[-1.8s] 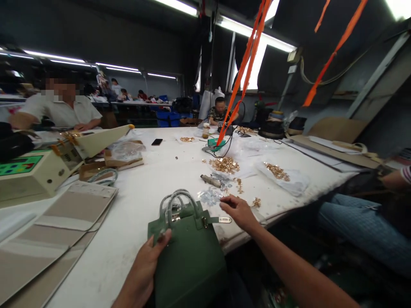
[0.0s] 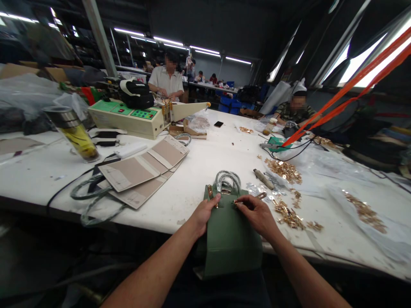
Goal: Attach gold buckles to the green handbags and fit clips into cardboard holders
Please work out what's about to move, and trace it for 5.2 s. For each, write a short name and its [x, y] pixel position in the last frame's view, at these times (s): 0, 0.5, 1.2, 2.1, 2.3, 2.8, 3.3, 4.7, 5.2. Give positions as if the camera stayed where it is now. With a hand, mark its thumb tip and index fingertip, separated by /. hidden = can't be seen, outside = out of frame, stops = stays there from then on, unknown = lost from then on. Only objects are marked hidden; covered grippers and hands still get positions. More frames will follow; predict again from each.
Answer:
green handbag panel with beige lining: [232, 233] [232, 232] [232, 231] [231, 233] [231, 233] [232, 234] [232, 235] [233, 240] [241, 197]
left hand: [221, 195]/[228, 200] [221, 195]/[228, 200] [220, 194]/[228, 198] [221, 195]/[229, 199] [221, 194]/[229, 200] [222, 195]/[228, 202] [220, 195]/[225, 198] [225, 238]/[221, 224] unknown
right hand: [239, 203]/[237, 204] [237, 201]/[236, 201] [239, 206]/[235, 206] [237, 209]/[234, 210] [236, 209]/[234, 211] [236, 209]/[234, 206] [234, 208]/[231, 207] [243, 208]/[239, 203] [247, 216]/[250, 191]

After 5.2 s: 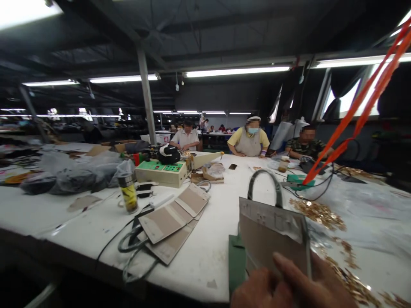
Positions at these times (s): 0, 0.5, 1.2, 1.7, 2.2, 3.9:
green handbag panel with beige lining: [273, 244] [222, 202] [194, 205] stops
green handbag panel with beige lining: [236, 265] [236, 265] [259, 276] [270, 272] [268, 275] [263, 291]
small gold buckle: hidden hidden hidden hidden [347, 278] [248, 254]
right hand: [280, 261]/[279, 236] [240, 185]/[239, 180] [277, 270]/[272, 270] [370, 295]/[365, 280] [354, 287]/[350, 285] [249, 255]/[248, 255]

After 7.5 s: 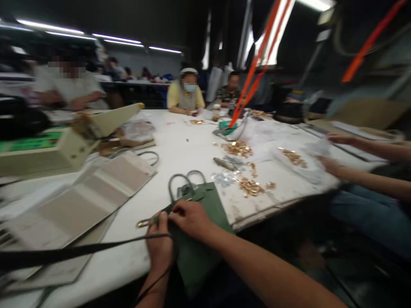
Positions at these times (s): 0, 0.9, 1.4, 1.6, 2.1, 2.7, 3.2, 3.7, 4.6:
green handbag panel with beige lining: [199, 240] [194, 247] [194, 247] [195, 247] [192, 245] [191, 232] [192, 235] [190, 241] [192, 240]
small gold buckle: hidden hidden hidden hidden hidden [241, 193] [220, 201] [188, 216] [197, 198]
right hand: [172, 211]/[174, 213] [169, 223]/[167, 223] [168, 223]/[166, 224] [169, 222]/[170, 219] [169, 219]/[164, 219] [241, 196]/[241, 195] [222, 204]/[220, 203] [188, 219]/[184, 216] [199, 200]/[197, 197]

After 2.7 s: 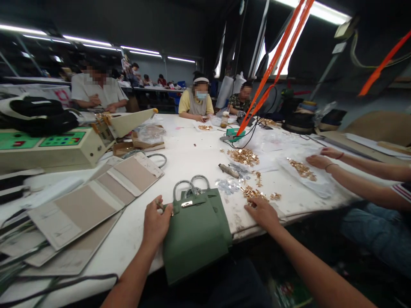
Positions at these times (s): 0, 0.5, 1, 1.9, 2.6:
green handbag panel with beige lining: [196, 235] [198, 239] [195, 243] [197, 243] [196, 246]
small gold buckle: [248, 201] [227, 208] [195, 218] [204, 202] [205, 204]
left hand: [170, 203]/[163, 197] [192, 210]/[190, 204] [198, 199]/[198, 199] [196, 206]/[190, 187] [196, 205]/[195, 182]
right hand: [248, 205]/[248, 203] [228, 211]/[227, 210] [194, 221]/[191, 218] [206, 204]/[204, 201] [207, 208]/[204, 204]

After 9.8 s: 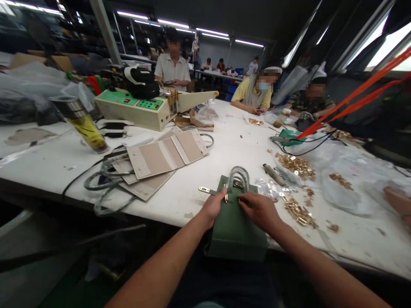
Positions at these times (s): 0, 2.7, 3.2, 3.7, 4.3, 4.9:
green handbag panel with beige lining: [238, 224] hidden hidden [162, 148] stops

